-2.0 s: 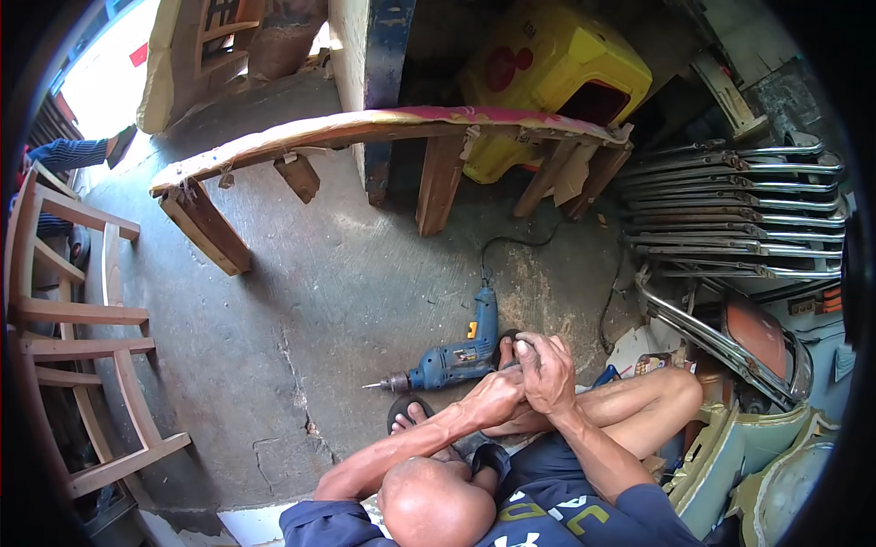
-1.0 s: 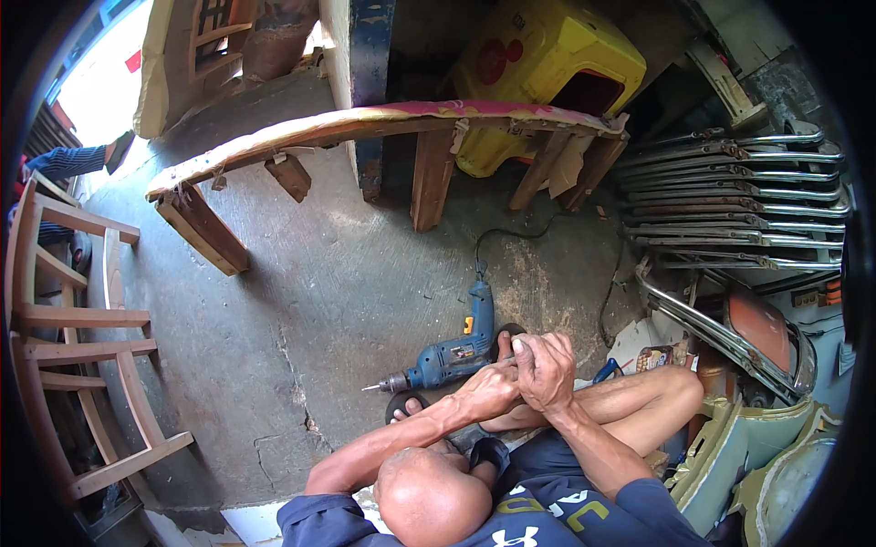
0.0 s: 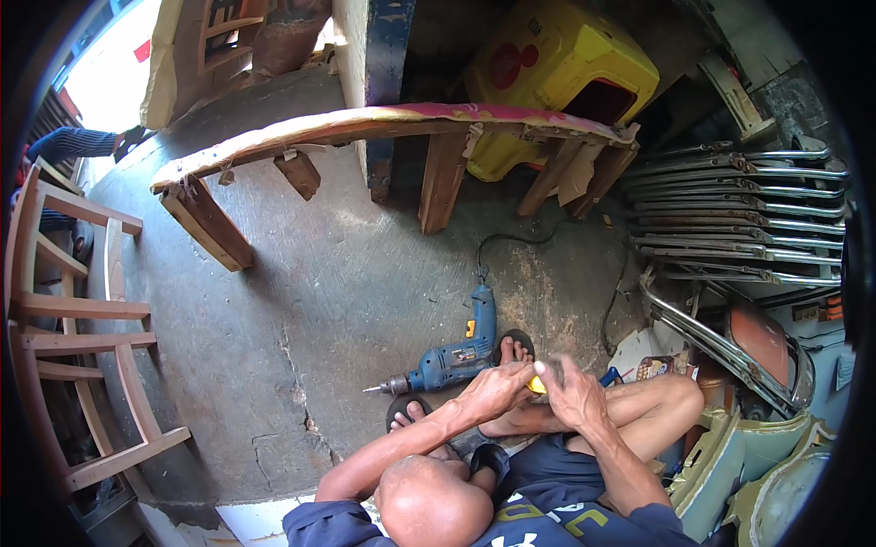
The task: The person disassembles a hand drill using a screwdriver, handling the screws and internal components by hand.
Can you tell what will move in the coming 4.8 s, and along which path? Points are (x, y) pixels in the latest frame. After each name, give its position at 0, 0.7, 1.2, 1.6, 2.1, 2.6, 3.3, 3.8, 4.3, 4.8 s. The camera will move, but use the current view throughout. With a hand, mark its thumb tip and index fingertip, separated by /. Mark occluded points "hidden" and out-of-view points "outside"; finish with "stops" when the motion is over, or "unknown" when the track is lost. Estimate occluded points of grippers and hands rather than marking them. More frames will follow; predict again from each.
blue corded electric drill: (454, 361) (454, 361) (454, 361) (454, 361) (454, 361) (454, 361) (454, 361) (454, 361) (481, 352) (482, 352)
left hand: (529, 392)/(530, 378) (493, 373)/(505, 368) (499, 375)/(505, 371) (500, 372)/(504, 369) (501, 377)/(503, 373) (498, 371)/(507, 365) (502, 368)/(514, 345) (501, 371)/(506, 360) (473, 375)/(466, 333) (467, 378)/(467, 335)
right hand: (541, 368)/(556, 368) (538, 388)/(549, 374) (540, 407)/(545, 383) (531, 398)/(530, 382) (530, 408)/(525, 391) (542, 386)/(544, 373) (547, 395)/(536, 375) (533, 394)/(537, 360) (530, 385)/(535, 373) (526, 385)/(540, 359)

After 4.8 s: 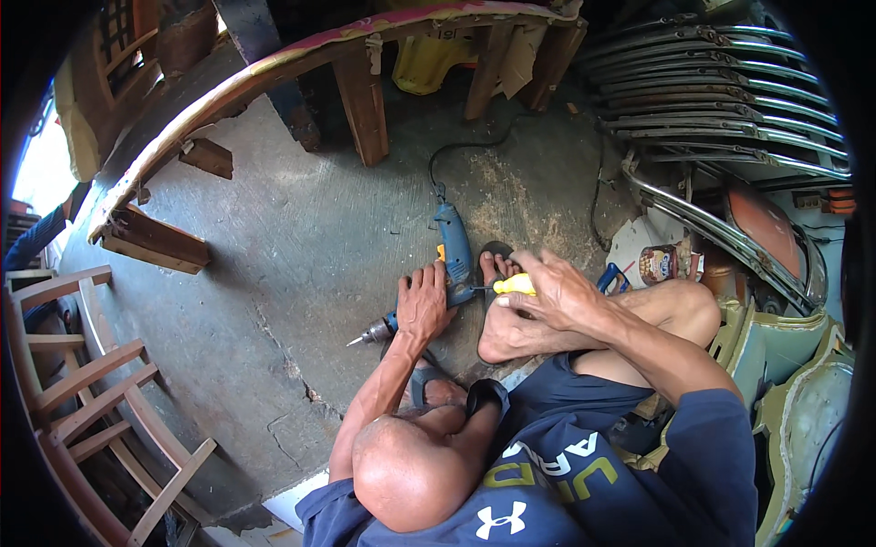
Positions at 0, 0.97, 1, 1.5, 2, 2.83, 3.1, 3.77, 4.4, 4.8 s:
blue corded electric drill: (456, 278) (446, 292) (450, 292) (430, 295) (432, 292) (435, 292) (435, 290) (417, 279) (480, 306) (470, 304)
yellow-handled screwdriver: (509, 286) (609, 219) (613, 222) (534, 280) (487, 303) (432, 333) (439, 328) (475, 318) (503, 309) (491, 298)
left hand: (452, 307)/(438, 262) (441, 312)/(433, 262) (443, 312)/(434, 262) (414, 333)/(378, 290) (406, 331)/(375, 304) (405, 329)/(380, 297) (405, 331)/(386, 297) (384, 290)/(398, 267) (437, 291)/(449, 282) (456, 306)/(468, 289)
right hand: (506, 307)/(517, 274) (621, 249)/(620, 226) (618, 253)/(620, 229) (539, 294)/(539, 273) (496, 315)/(493, 292) (448, 347)/(441, 335) (454, 343)/(448, 335) (442, 316)/(440, 304) (512, 317)/(526, 323) (498, 314)/(510, 289)

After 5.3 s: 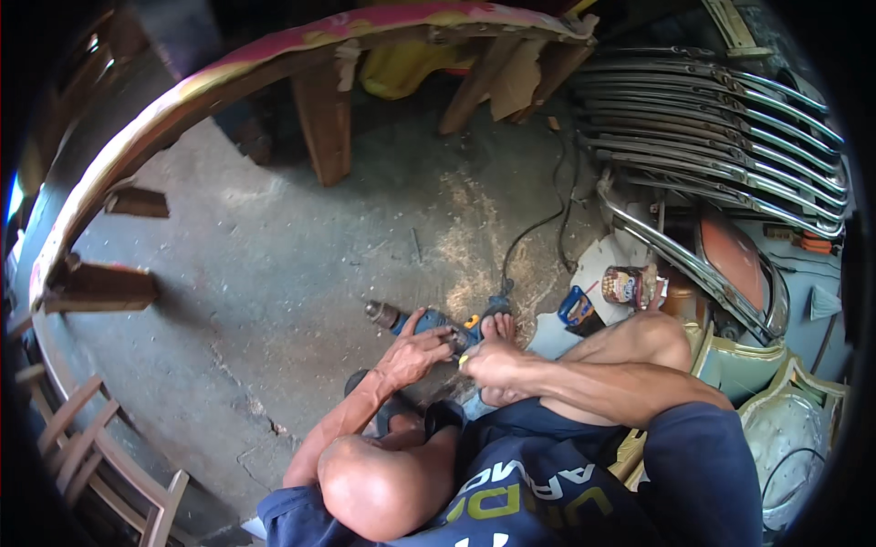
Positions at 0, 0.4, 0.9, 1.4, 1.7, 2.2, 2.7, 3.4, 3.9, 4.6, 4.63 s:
blue corded electric drill: (438, 328) (440, 326) (451, 325) (430, 319) (429, 319) (428, 318) (430, 316) (427, 320) (416, 323) stops
yellow-handled screwdriver: (464, 360) (469, 352) (477, 342) (485, 331) (462, 355) (455, 359) (472, 360) (464, 360) hidden hidden hidden
left hand: (435, 361)/(446, 358) (430, 353)/(443, 350) (438, 348)/(449, 339) (430, 347)/(440, 338) (429, 346)/(438, 337) (429, 346)/(439, 335) (430, 343)/(440, 332) (426, 349)/(434, 334) (416, 354)/(427, 340) stops
right hand: (457, 372)/(467, 375) (464, 367)/(473, 352) (463, 352)/(481, 325) (452, 373)/(468, 346) (460, 370)/(473, 355) (461, 382)/(471, 351) (481, 383)/(473, 368) (463, 380)/(466, 348) (460, 392)/(459, 360) (453, 394)/(453, 365) (453, 395)/(453, 364)

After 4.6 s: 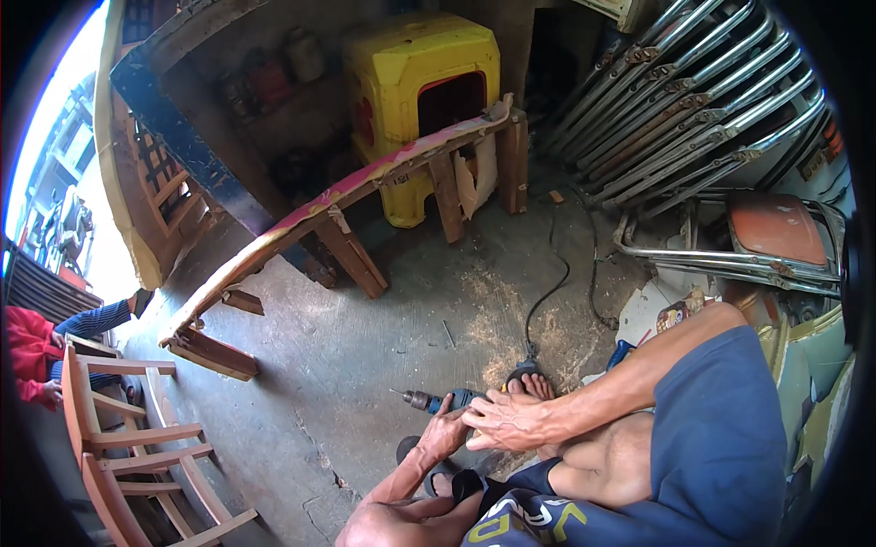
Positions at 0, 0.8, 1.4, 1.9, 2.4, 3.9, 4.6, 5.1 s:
blue corded electric drill: (464, 401) (468, 403) (470, 403) (421, 399) (490, 400) (490, 398) (411, 398) (455, 406)
left hand: (465, 426)/(476, 412) (466, 428)/(476, 414) (468, 426)/(475, 414) (471, 429)/(476, 409) (462, 457)/(465, 437) (455, 482)/(453, 466) (474, 433)/(474, 417) (493, 437)/(483, 418)
right hand: (479, 450)/(483, 426) (489, 444)/(489, 419) (484, 443)/(484, 420) (437, 442)/(432, 413) (412, 436)/(413, 410) (412, 443)/(416, 418) (422, 433)/(416, 408) (498, 446)/(495, 423)

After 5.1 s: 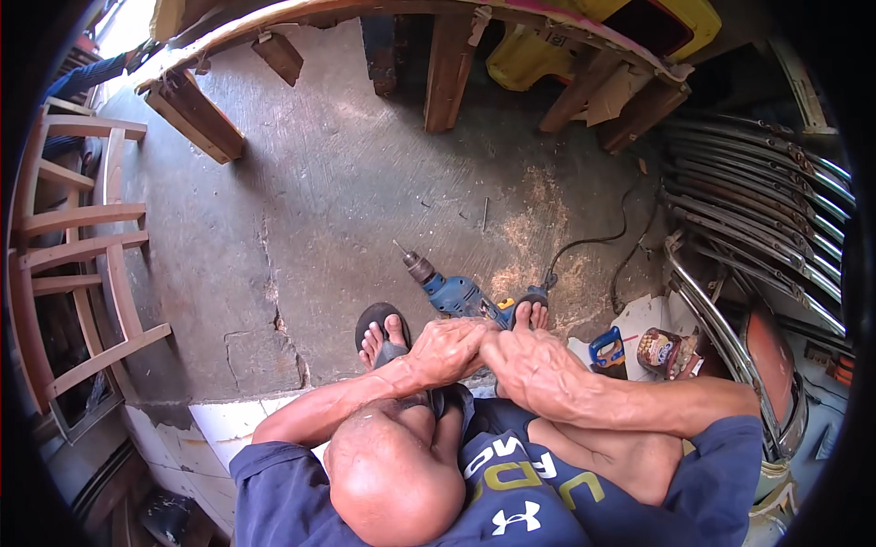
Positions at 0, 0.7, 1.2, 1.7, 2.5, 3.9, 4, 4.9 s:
yellow-handled screwdriver: hidden (499, 344) (481, 355) (493, 335) (488, 336) (465, 306) (465, 304) (473, 311)
left hand: (488, 353)/(492, 327) (476, 347)/(484, 324) (476, 348)/(482, 320) (474, 345)/(479, 318) (471, 343)/(476, 320) (425, 311)/(416, 294) (426, 308)/(417, 292) (417, 271)/(419, 273)
right hand: (495, 368)/(502, 340) (498, 382)/(488, 351) (491, 387)/(463, 354) (495, 384)/(476, 357) (493, 376)/(463, 348) (486, 331)/(473, 295) (486, 330)/(472, 295) (473, 322)/(482, 325)

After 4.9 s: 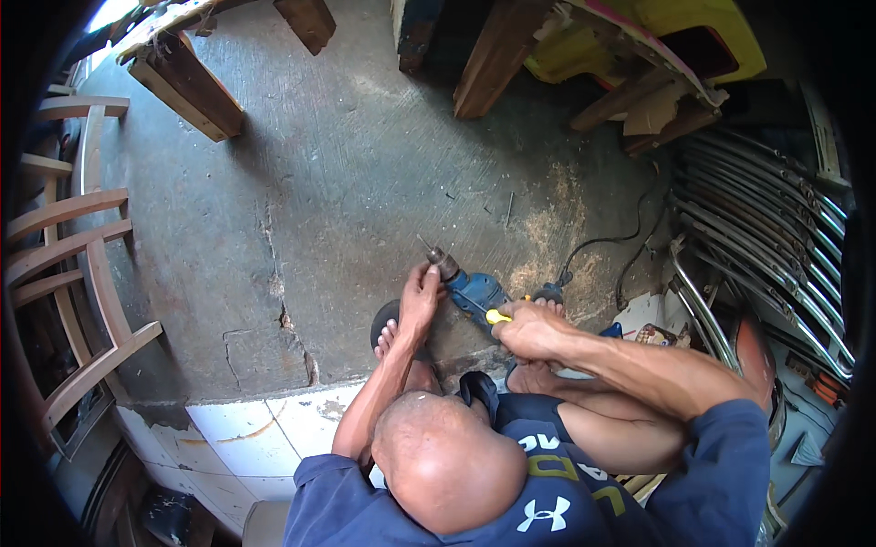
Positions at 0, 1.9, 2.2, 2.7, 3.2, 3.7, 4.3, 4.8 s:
left hand: (434, 267)/(432, 267) (485, 318)/(495, 307) (478, 310)/(486, 299) (473, 312)/(479, 299) (474, 311)/(478, 301) (469, 306)/(473, 294) stops
right hand: (499, 330)/(503, 329) (498, 367)/(505, 326) (506, 342)/(509, 325) (501, 358)/(496, 333) (504, 364)/(499, 339) (482, 360)/(516, 315) (500, 354)/(502, 330) (498, 356)/(497, 329)

